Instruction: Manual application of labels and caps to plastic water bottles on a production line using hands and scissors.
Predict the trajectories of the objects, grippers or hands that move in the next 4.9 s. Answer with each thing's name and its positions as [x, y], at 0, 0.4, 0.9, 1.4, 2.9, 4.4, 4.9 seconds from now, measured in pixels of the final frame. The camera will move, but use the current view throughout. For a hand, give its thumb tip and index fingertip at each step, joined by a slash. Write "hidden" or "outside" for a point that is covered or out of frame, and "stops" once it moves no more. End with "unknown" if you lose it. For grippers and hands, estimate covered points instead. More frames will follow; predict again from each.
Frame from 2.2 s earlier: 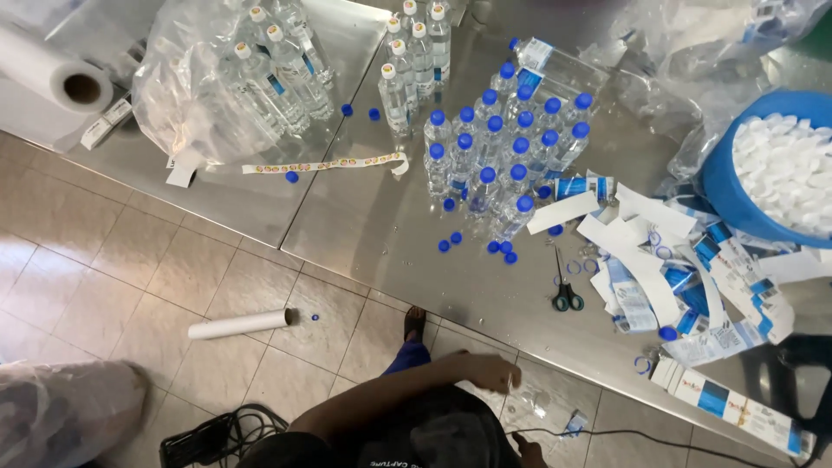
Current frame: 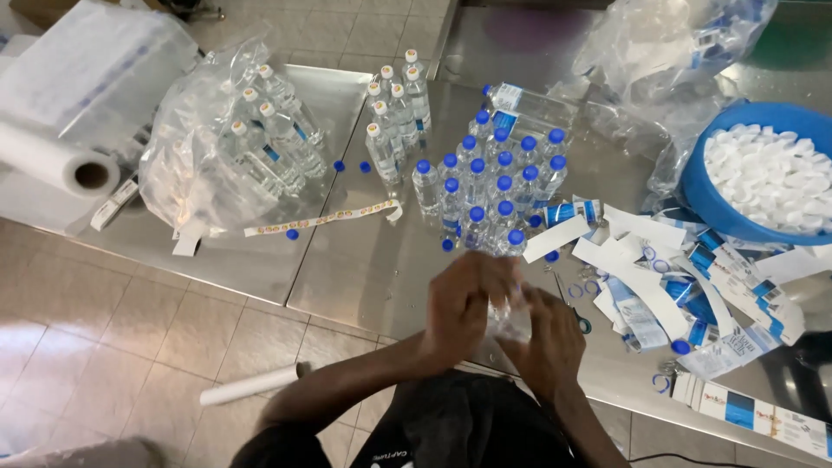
clear plastic water bottle: [508, 316] [519, 338] [533, 365] [542, 290] [527, 329] [516, 313] [520, 312]
dark-handled scissors: [572, 309] [572, 309] [572, 309] [572, 309] [572, 309] [599, 347] [563, 360]
left hand: [494, 290]/[511, 314] outside [573, 381]/[561, 380] [521, 247]/[534, 249] [484, 286]/[481, 290] [522, 322]/[526, 304] [520, 319]/[528, 304]
right hand: [486, 337]/[526, 297] outside/[525, 440] [501, 363]/[522, 330] [531, 300]/[559, 278] [498, 331]/[528, 311] [591, 363]/[602, 344] [573, 399]/[565, 362]

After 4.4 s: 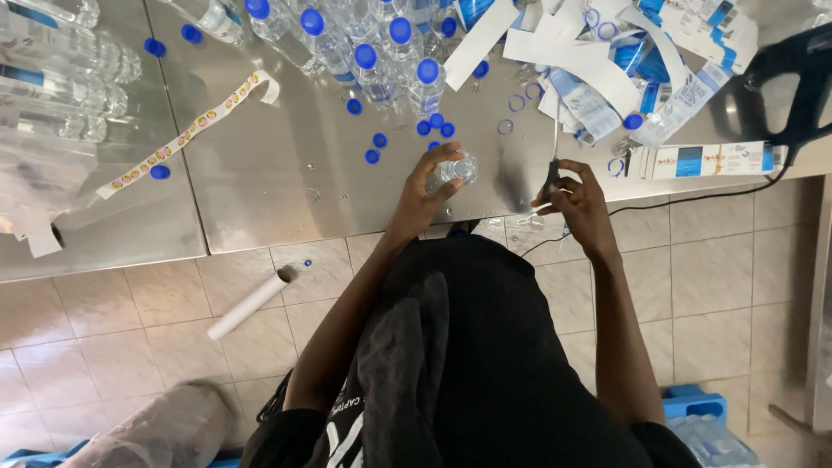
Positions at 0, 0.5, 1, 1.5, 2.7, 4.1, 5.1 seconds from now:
clear plastic water bottle: [454, 170] [457, 169] [449, 171] [451, 173] [457, 176] [478, 183] [467, 173]
dark-handled scissors: [553, 172] [518, 215] [514, 209] [509, 185] [480, 207] [541, 125] [541, 125]
left hand: [463, 180]/[461, 155] [460, 178]/[464, 155] [455, 179]/[460, 157] [453, 180]/[466, 155] [477, 203]/[466, 133] [490, 208]/[479, 155] [484, 191]/[464, 151]
right hand: [547, 190]/[555, 163] [537, 248]/[520, 210] [536, 240]/[514, 203] [535, 196]/[506, 181] [490, 219]/[467, 201] [491, 201]/[490, 164] outside

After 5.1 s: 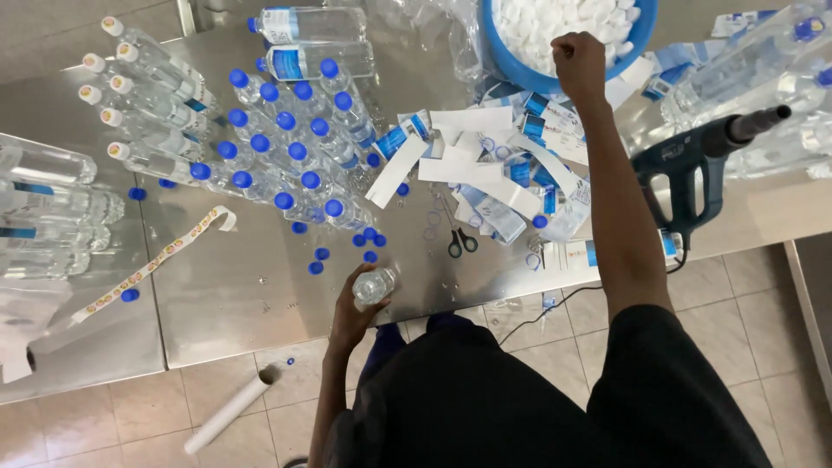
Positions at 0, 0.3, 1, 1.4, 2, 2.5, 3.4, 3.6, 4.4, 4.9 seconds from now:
clear plastic water bottle: [373, 286] [370, 284] [365, 286] [373, 282] [374, 283] [383, 282] [293, 392] [333, 411] [358, 292] [360, 284]
white bottle cap: hidden hidden hidden [377, 283] [379, 277] [384, 279] [343, 372] [367, 398] [358, 239] [355, 238]
left hand: [389, 300]/[370, 267] [385, 293]/[364, 264] [375, 301]/[354, 267] [378, 301]/[360, 262] [376, 299]/[361, 259] [384, 306]/[367, 255] [284, 415]/[335, 378] [340, 416]/[384, 381] [353, 284]/[344, 275] [348, 279]/[351, 287]
right hand: [557, 44]/[550, 40] [530, 59]/[537, 56] [536, 34]/[540, 45] [346, 306]/[342, 277] [343, 289]/[340, 274] [348, 287]/[347, 279] [293, 427]/[287, 387] [317, 452]/[350, 397] [346, 319]/[364, 287] [348, 303]/[365, 279]

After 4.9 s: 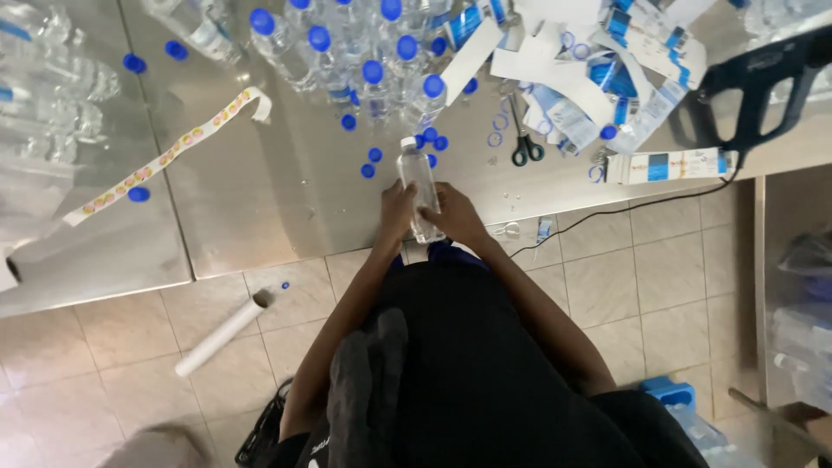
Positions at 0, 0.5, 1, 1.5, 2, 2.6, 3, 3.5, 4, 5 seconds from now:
clear plastic water bottle: [420, 192] [422, 175] stops
blue and white printed label: hidden hidden [674, 44] [669, 28] [613, 121] [599, 186] [563, 213] [544, 202] [561, 186] [578, 198]
left hand: [417, 184]/[417, 194] [404, 208]/[398, 191] [509, 209]/[503, 206] [516, 200]/[521, 213] [620, 106]/[591, 69] [570, 185]/[564, 160] [530, 195]/[514, 182] [531, 197]/[524, 185] [536, 186]/[521, 159] [546, 174]/[544, 158]
right hand: [415, 210]/[429, 187] [562, 156]/[553, 157] [688, 77]/[691, 58] [654, 44]/[682, 10] [629, 142]/[627, 123] [570, 189]/[592, 158] [531, 210]/[534, 189] [530, 205]/[531, 190] [587, 172]/[574, 170] [582, 191]/[584, 170]

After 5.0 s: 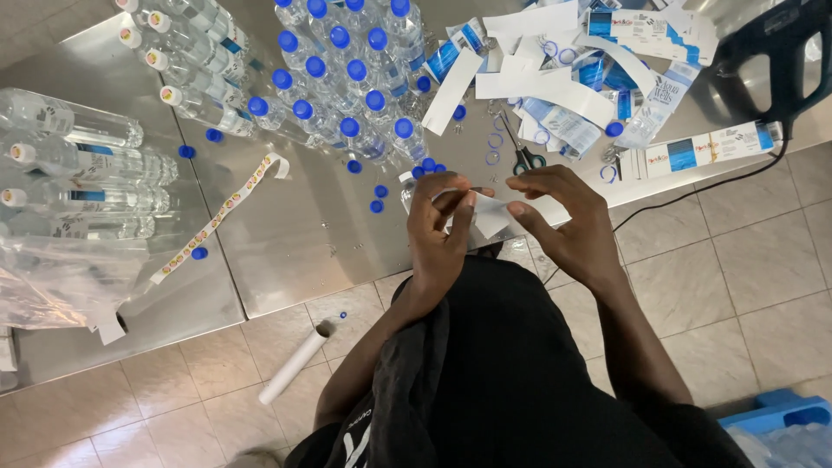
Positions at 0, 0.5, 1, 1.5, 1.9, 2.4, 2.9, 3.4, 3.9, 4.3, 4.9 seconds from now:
blue and white printed label: [501, 214] [479, 218] [539, 168] [540, 159] [505, 173] [509, 165] [594, 156] [732, 157] [658, 140] [655, 139] [628, 161]
white label backing strip: hidden hidden hidden hidden [473, 186] [447, 169] [435, 144] [579, 96] [536, 127] stops
left hand: [474, 195]/[464, 181] [488, 200]/[475, 179] [503, 215]/[489, 177] [484, 202]/[494, 177] [448, 177]/[457, 165] [413, 162]/[421, 152] [370, 132]/[379, 120] [602, 63]/[589, 28] [644, 183]/[652, 166] [612, 179]/[616, 170] [555, 133]/[553, 119]
right hand: [509, 206]/[511, 185] [506, 207]/[504, 198] [492, 205]/[495, 199] [492, 203]/[492, 195] [522, 185]/[516, 183] [545, 178]/[541, 175] [672, 178]/[667, 176] [736, 177]/[739, 184] [647, 176]/[646, 166] [634, 175]/[635, 171] [652, 190]/[655, 178]

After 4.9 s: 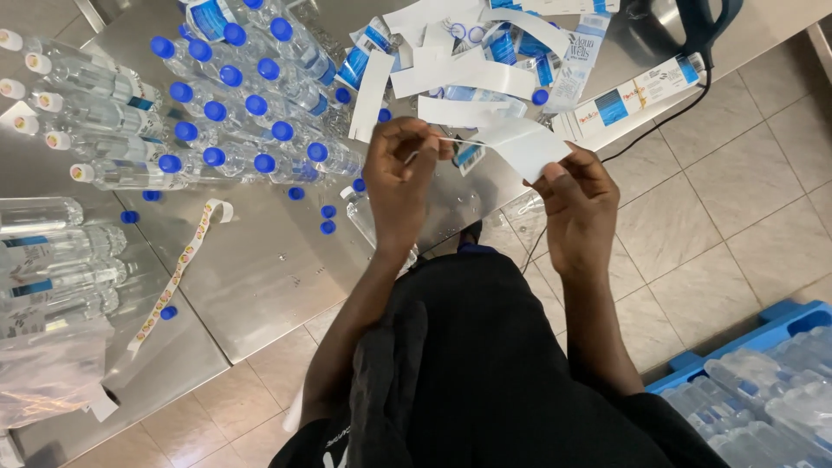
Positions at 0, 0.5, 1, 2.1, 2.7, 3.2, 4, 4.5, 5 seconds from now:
blue and white printed label: [523, 147] [723, 152] [690, 161] [356, 236] [400, 250] [369, 254] [377, 261] stops
thin white label edge strip: [456, 140] [409, 57] [428, 14] hidden hidden hidden hidden hidden hidden
left hand: [435, 140]/[429, 127] [404, 54]/[396, 50] outside/[442, 8] [341, 249]/[359, 233] [355, 259]/[373, 243] [366, 261]/[362, 256] [367, 261]/[366, 276] [370, 261]/[369, 276] [376, 260]/[374, 270]
right hand: [555, 169]/[557, 155] [777, 210]/[784, 189] [716, 184]/[720, 169] [414, 281]/[395, 282] [396, 236]/[393, 233] [369, 243]/[377, 253] [384, 252]/[394, 251] stops

